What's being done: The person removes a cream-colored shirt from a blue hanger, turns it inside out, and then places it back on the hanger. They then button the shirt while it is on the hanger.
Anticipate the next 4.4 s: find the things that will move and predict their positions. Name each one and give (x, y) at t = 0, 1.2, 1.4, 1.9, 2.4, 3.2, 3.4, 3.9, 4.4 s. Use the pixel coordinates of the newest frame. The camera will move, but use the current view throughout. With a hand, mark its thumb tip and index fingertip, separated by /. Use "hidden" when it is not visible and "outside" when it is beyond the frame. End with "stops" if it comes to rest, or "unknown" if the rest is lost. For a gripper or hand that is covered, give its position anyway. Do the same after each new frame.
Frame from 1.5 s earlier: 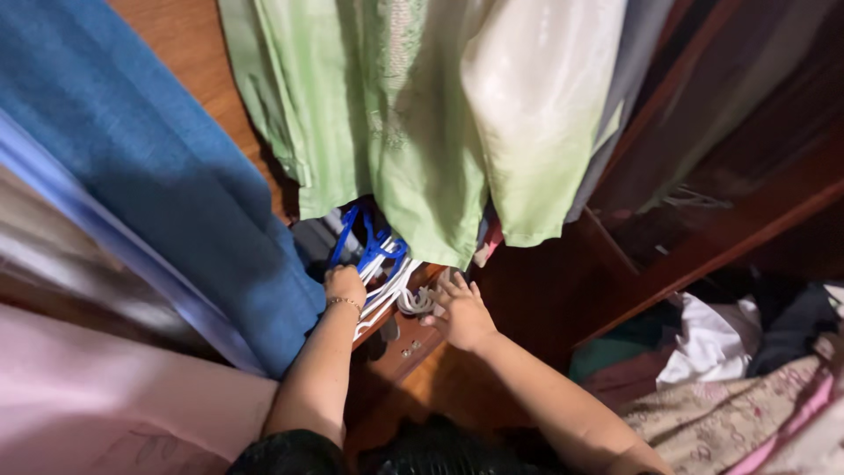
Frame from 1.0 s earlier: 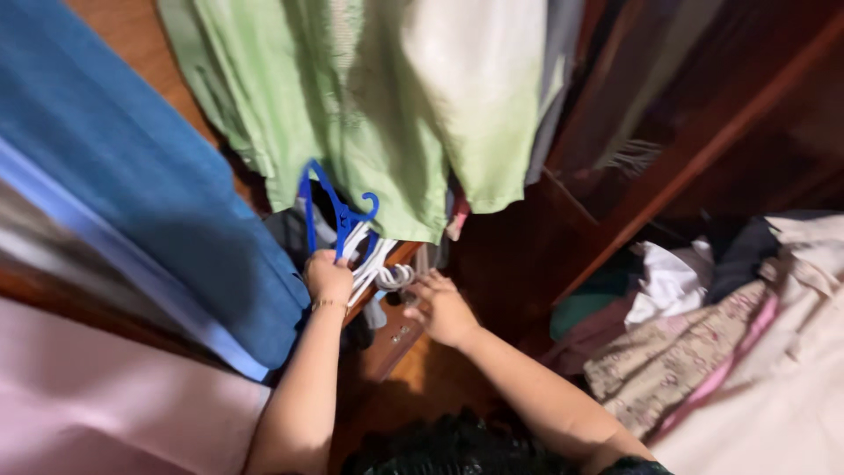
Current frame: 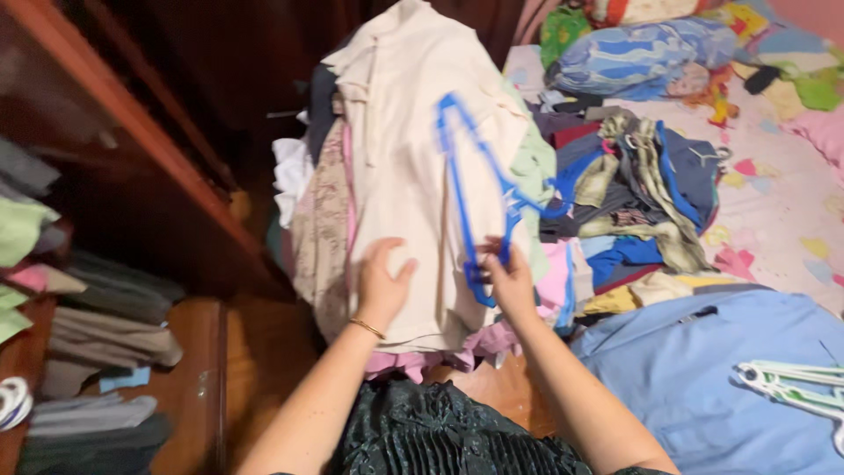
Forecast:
blue plastic hanger: (481, 201) (650, 256) (654, 290) (605, 236) (496, 218) (451, 271) (461, 283) (474, 274) (517, 163)
cream-colored shirt: (422, 178) (503, 216) (502, 220) (484, 215) (465, 209) (463, 216) (460, 217) (466, 218) (460, 215)
left hand: (414, 264)/(400, 244) (416, 210)/(420, 210) (428, 205)/(417, 201) (437, 211)/(435, 209) (432, 278)/(414, 234) (456, 263)/(443, 269) (455, 318)/(425, 317) (450, 281)/(450, 283) (507, 320)/(499, 291)
right hand: (490, 258)/(488, 239) (643, 284)/(643, 285) (655, 311)/(654, 303) (600, 253)/(596, 243) (522, 252)/(516, 238) (466, 320)/(468, 302) (481, 315)/(477, 304) (482, 318)/(483, 296) (527, 204)/(530, 201)

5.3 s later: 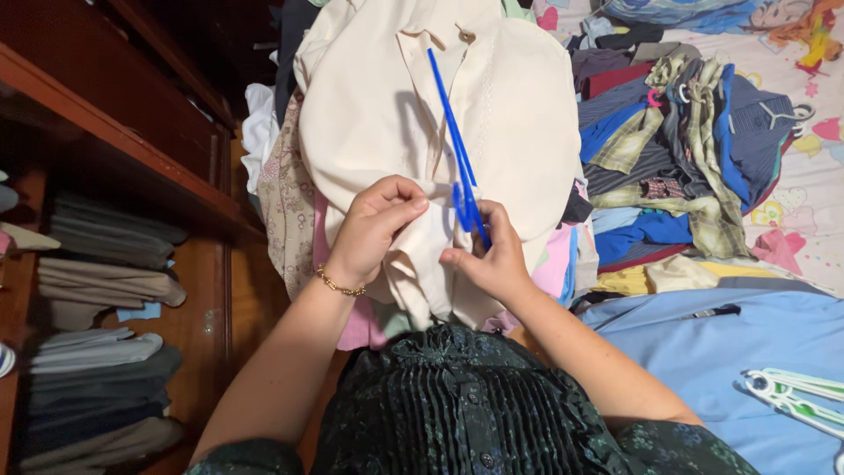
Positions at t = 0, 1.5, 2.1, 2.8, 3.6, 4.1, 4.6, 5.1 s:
blue plastic hanger: (462, 178) (469, 156) (473, 177) (471, 218) (488, 36) stops
cream-colored shirt: (435, 158) (432, 163) (433, 167) (441, 228) (435, 213) (450, 206) (461, 213) (464, 208)
left hand: (420, 204)/(423, 203) (425, 232)/(422, 186) (413, 254)/(421, 216) (376, 358)/(431, 309) (435, 229)/(443, 208) (419, 238)/(431, 206) (425, 201)/(416, 146) (477, 238)/(473, 208)
right hand: (439, 255)/(473, 210) (482, 194)/(472, 180) (482, 224)/(476, 207) (533, 271)/(511, 241) (476, 130)/(484, 81) (535, 219)/(519, 200) (547, 223)/(531, 210) (508, 264)/(497, 227)

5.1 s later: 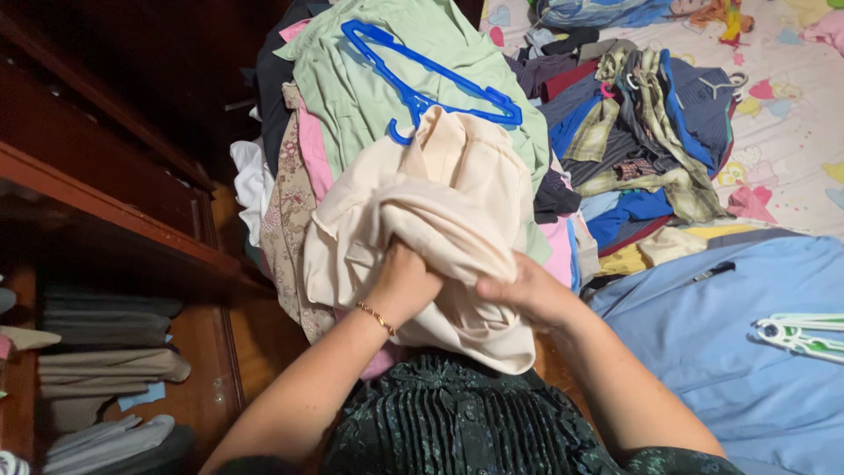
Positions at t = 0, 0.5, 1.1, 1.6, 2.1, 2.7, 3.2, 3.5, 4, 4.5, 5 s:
cream-colored shirt: (429, 237) (420, 253) (431, 273) (406, 269) (407, 238) (436, 266) (466, 219) (436, 259) (400, 241) (426, 248) (459, 241)
left hand: (447, 265)/(438, 236) (463, 292)/(475, 273) (375, 247)/(408, 256) (282, 245)/(344, 208) (348, 160)/(390, 146) (428, 211)/(456, 207) (395, 181)/(404, 186) (441, 202)/(426, 204) (465, 240)/(468, 250) (408, 206)/(406, 185) (438, 122)/(434, 113)
right hand: (479, 287)/(463, 251) (512, 332)/(487, 306) (518, 242)/(522, 200) (476, 216)/(458, 213) (501, 174)/(501, 158) (454, 244)/(447, 215) (670, 92)/(651, 95) (480, 180)/(473, 173) (459, 257)/(465, 246) (559, 148)/(546, 134) (588, 185)/(582, 183)

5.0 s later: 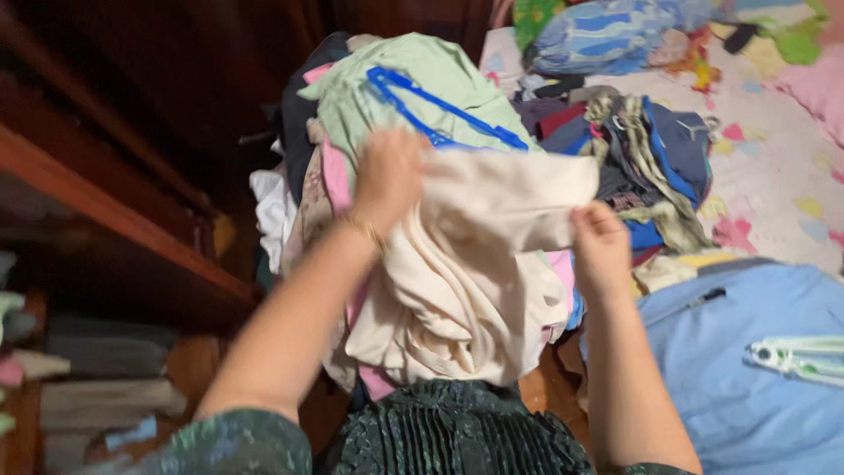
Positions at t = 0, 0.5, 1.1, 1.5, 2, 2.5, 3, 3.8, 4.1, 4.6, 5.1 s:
cream-colored shirt: (455, 264) (467, 274) (472, 264) (465, 266) (465, 283) (474, 273) (470, 277) (467, 278) (478, 272) (463, 280) (464, 280)
left hand: (432, 155)/(428, 147) (466, 210)/(478, 214) (464, 215)/(473, 223) (472, 223)/(472, 239) (503, 245)/(501, 227) (447, 225)/(432, 233) (498, 241)/(490, 251) (499, 250)/(510, 234) (432, 241)/(441, 232) (500, 250)/(507, 208) (475, 255)/(496, 235)
right hand: (574, 208)/(567, 207) (530, 262)/(541, 264) (570, 218)/(565, 219) (522, 247)/(514, 238) (490, 259)/(489, 217) (615, 205)/(618, 203) (507, 285)/(501, 273) (503, 281)/(521, 243) (600, 228)/(601, 222) (548, 255)/(556, 245) (535, 257)/(534, 242)

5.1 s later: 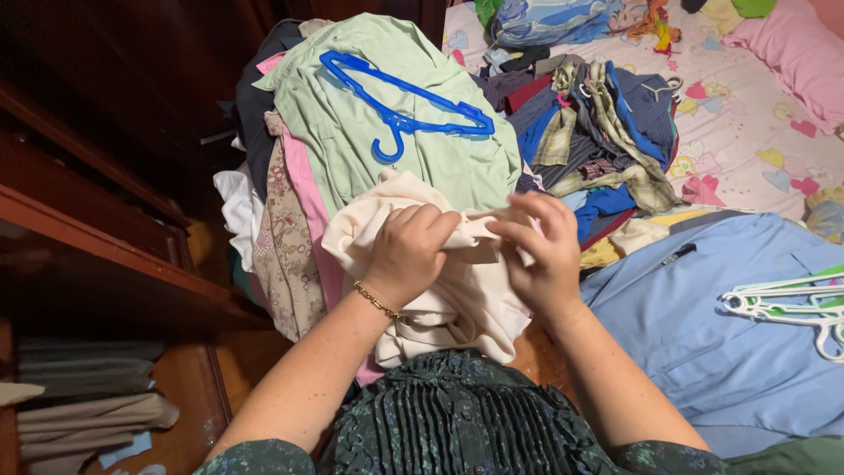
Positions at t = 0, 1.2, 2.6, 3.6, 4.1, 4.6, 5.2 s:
left hand: (439, 243)/(458, 221) (458, 250)/(449, 225) (446, 270)/(467, 258) (456, 264)/(461, 253) (468, 282)/(468, 242) (465, 268)/(464, 248) (389, 241)/(375, 226)
right hand: (499, 240)/(496, 225) (526, 216)/(520, 215) (489, 254)/(488, 252) (476, 271)/(475, 262) (481, 262)/(480, 251) (474, 282)/(483, 256) (455, 270)/(472, 215)

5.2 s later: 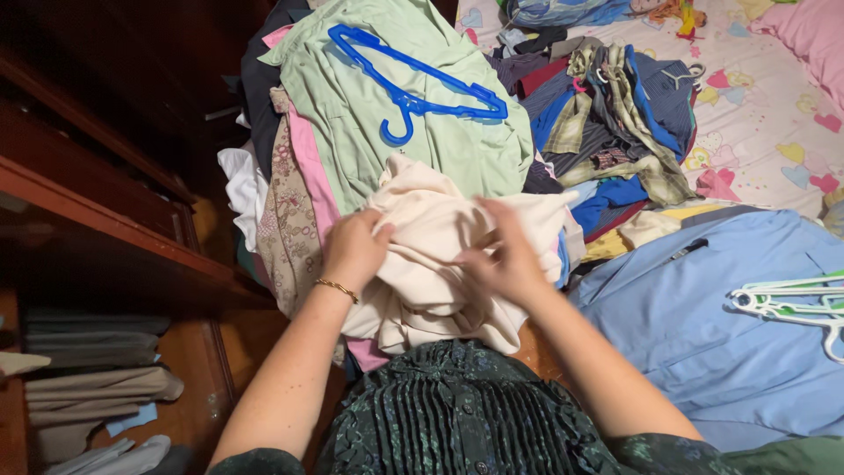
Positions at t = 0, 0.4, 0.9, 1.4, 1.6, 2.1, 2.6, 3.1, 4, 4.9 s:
cream-colored shirt: (442, 251) (451, 252) (495, 234) (459, 213) (436, 217) (450, 219) (441, 217) (444, 214) (436, 214) (432, 216)
left hand: (394, 228)/(381, 212) (415, 221)/(415, 193) (453, 259)/(443, 213) (400, 207)/(414, 194) (369, 182)/(394, 169) (349, 178)/(361, 158) (422, 196)/(447, 207) (311, 138)/(355, 127) (410, 184)/(417, 185) (400, 195)/(424, 186)
right hand: (461, 260)/(481, 204) (500, 224)/(504, 195) (614, 162)/(572, 141) (526, 113)/(523, 92) (469, 216)/(490, 159) (539, 193)/(511, 195) (482, 260)/(477, 214) (557, 210)/(523, 205) (511, 235)/(504, 250) (512, 199)/(515, 179)

